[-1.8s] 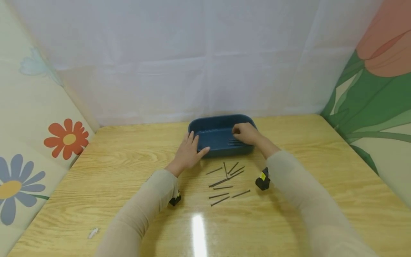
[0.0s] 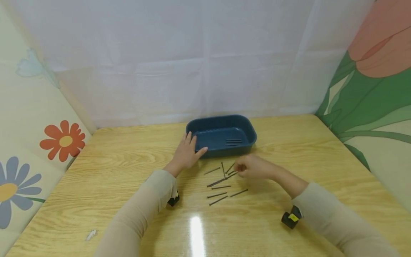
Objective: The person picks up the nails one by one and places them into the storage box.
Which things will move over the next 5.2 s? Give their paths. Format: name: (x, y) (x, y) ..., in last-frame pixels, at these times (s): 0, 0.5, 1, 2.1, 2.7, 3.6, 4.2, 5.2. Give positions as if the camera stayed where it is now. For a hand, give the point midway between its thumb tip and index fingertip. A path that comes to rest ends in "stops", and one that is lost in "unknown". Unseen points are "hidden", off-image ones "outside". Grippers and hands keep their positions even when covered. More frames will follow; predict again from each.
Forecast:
dark metal nail: (239, 193) (239, 193) (236, 194) (234, 175) (238, 161) (235, 140) (236, 134) (231, 137)
right hand: (241, 174) (243, 189) (247, 195) (242, 177) (241, 164) (239, 142) (239, 136) (238, 136)

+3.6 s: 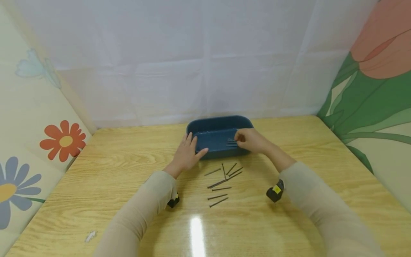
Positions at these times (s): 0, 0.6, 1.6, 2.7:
right hand: (240, 143) (239, 137) (239, 137) (235, 135)

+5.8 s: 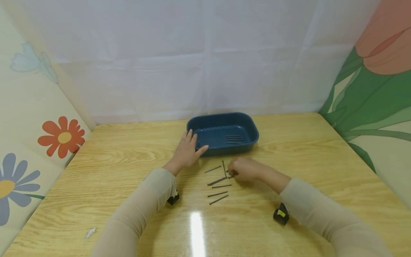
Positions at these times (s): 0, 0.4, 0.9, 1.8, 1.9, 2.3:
dark metal nail: (232, 176) (232, 173) (233, 161) (233, 132) stops
right hand: (240, 177) (240, 176) (236, 163) (235, 134) stops

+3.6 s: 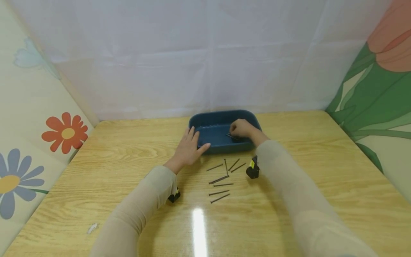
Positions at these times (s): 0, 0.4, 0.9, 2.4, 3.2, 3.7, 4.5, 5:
dark metal nail: (238, 168) (238, 168) (238, 168) (237, 169) (237, 164) (235, 149) (229, 132) (227, 135)
right hand: (235, 133) (237, 130) (236, 134) (242, 170) (242, 168) (239, 153) (231, 131) (231, 135)

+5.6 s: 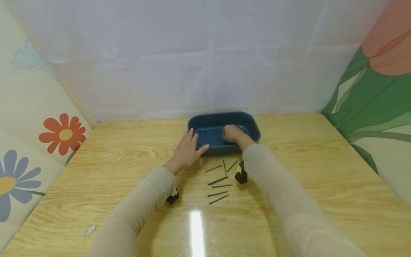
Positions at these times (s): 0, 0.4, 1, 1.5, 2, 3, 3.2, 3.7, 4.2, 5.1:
dark metal nail: (232, 166) (232, 166) (232, 166) (232, 166) (232, 166) (232, 166) (232, 167) (232, 168) (230, 161) (232, 140)
right hand: (231, 137) (231, 138) (227, 132) (230, 135) (235, 149) (237, 167) (237, 168) (239, 170) (236, 164) (235, 140)

